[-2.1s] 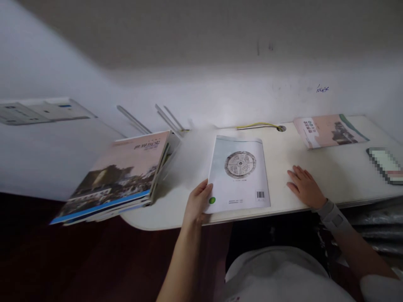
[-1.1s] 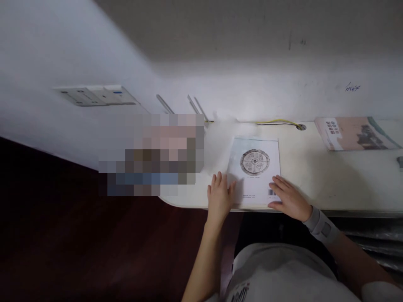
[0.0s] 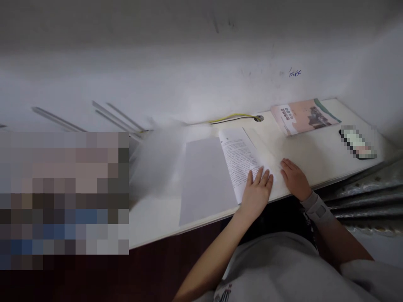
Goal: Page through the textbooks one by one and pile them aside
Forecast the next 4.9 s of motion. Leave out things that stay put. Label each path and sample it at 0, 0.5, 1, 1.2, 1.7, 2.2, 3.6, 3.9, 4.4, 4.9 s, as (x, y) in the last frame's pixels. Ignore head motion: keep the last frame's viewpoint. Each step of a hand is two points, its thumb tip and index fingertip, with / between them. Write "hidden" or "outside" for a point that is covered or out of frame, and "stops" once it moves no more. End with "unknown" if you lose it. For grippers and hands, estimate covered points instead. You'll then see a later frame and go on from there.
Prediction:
white and green calligraphy textbook: (227, 169) (230, 169) (233, 170) (235, 170) (238, 168) (236, 172) (238, 171) (238, 172) (236, 168) (237, 168)
left hand: (269, 186)/(273, 177) (268, 184)/(274, 175) (276, 179)/(278, 169) (278, 183)/(280, 175) (284, 191)/(288, 187) (269, 143)/(261, 134) (263, 141)/(262, 136) (265, 140)/(263, 132) (260, 202)/(262, 183) (252, 197)/(261, 184)
right hand: (282, 171)/(278, 163) (287, 167)/(284, 171) (286, 166)/(285, 169) (286, 167)/(285, 161) (281, 172)/(279, 163) (280, 172)/(281, 160) (272, 149)/(267, 141) (266, 156)/(262, 145) (275, 161)/(273, 149) (279, 161)/(280, 150)

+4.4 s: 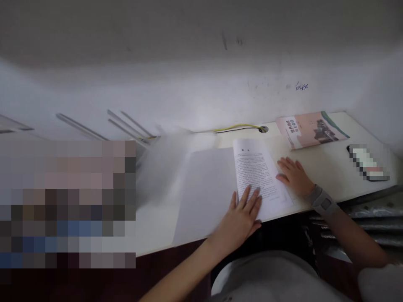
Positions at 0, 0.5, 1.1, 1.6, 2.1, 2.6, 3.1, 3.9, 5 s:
white and green calligraphy textbook: (237, 181) (238, 182) (240, 180) (241, 179) (243, 180) (244, 179) (243, 180) (246, 177) (247, 180)
left hand: (259, 221)/(262, 200) (251, 214)/(261, 201) (256, 210)/(266, 199) (255, 208)/(266, 193) (262, 208)/(272, 196) (253, 213)/(264, 192) (250, 213)/(266, 199) unknown
right hand: (278, 175)/(277, 162) (282, 176)/(284, 163) (282, 176)/(284, 163) (282, 177)/(285, 164) (281, 180)/(285, 165) (290, 185)/(293, 170) (288, 188)/(290, 172) (270, 217)/(266, 209) (270, 214)/(266, 212)

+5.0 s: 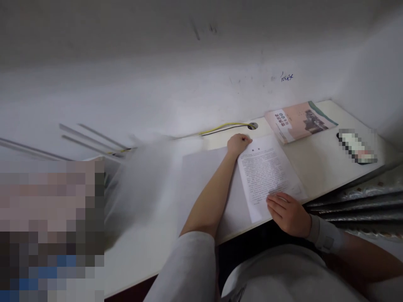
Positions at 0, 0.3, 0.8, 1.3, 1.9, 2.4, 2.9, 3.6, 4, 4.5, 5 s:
white and green calligraphy textbook: (243, 181) (244, 181) (244, 181) (244, 181) (244, 182) (245, 184) (247, 182) (247, 185) (244, 187) (267, 169) (267, 171)
left hand: (251, 141)/(249, 142) (251, 141)/(250, 142) (250, 140)/(249, 142) (249, 141)/(249, 142) (214, 160)/(218, 151) (178, 214)/(183, 199) (180, 215)/(186, 201) unknown
right hand: (272, 214)/(267, 211) (274, 212)/(270, 212) (276, 210)/(273, 212) (277, 211)/(274, 213) (278, 210)/(276, 210) (279, 211)/(274, 209) (281, 210)/(277, 210) (257, 217)/(249, 199) (255, 205)/(246, 185) (284, 160)/(280, 161) (289, 164)/(288, 163)

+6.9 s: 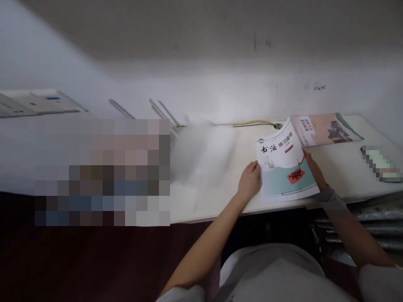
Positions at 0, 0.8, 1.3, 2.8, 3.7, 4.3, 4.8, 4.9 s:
white and green calligraphy textbook: (285, 166) (279, 168) (275, 168) (272, 168) (270, 170) stops
left hand: (258, 173)/(261, 166) (241, 176)/(240, 165) (242, 183)/(237, 173) (220, 180)/(221, 171) (227, 167)/(228, 155) (227, 143)/(226, 144) (229, 153)/(229, 154) (235, 164)/(233, 164)
right hand: (308, 153)/(295, 145) (247, 176)/(249, 162) (241, 174)/(236, 167) (235, 189)/(238, 170) (241, 161)/(241, 152) (235, 164)/(228, 153) (237, 164)/(229, 158) (238, 158)/(230, 154)

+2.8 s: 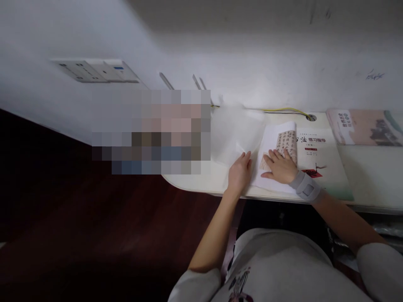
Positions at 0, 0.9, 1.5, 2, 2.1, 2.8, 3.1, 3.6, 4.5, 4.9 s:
left hand: (248, 161)/(249, 153) (255, 150)/(256, 139) (257, 127)/(255, 128) (259, 137)/(257, 138) (265, 149)/(261, 149) (271, 197)/(274, 191) (272, 197)/(276, 193) (273, 193)/(274, 181) (258, 165)/(261, 151) (259, 165)/(262, 153)
right hand: (261, 173)/(264, 155) (268, 147)/(268, 139) (262, 150)/(256, 137) (264, 150)/(257, 142) (265, 144)/(258, 138) (274, 130)/(275, 122) (262, 138)/(259, 135) (273, 138)/(263, 136) (255, 141)/(254, 129) (255, 140)/(250, 132)

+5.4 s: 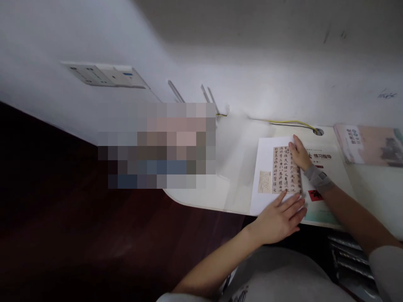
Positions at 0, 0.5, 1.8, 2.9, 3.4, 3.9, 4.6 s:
white and green calligraphy textbook: (301, 176) (299, 177) (294, 178) (294, 178) (293, 178) (294, 180) (329, 182)
left hand: (300, 229)/(306, 212) (289, 222)/(295, 212) (285, 217)/(290, 208) (281, 217)/(286, 205) (279, 218)/(280, 205) (241, 183)/(237, 179) (301, 157)/(296, 148)
right hand: (289, 143)/(292, 133) (283, 150)/(287, 137) (277, 160)/(276, 146) (277, 161)/(278, 146) (275, 166)/(275, 150) (277, 194)/(279, 172) (369, 183)/(345, 178)

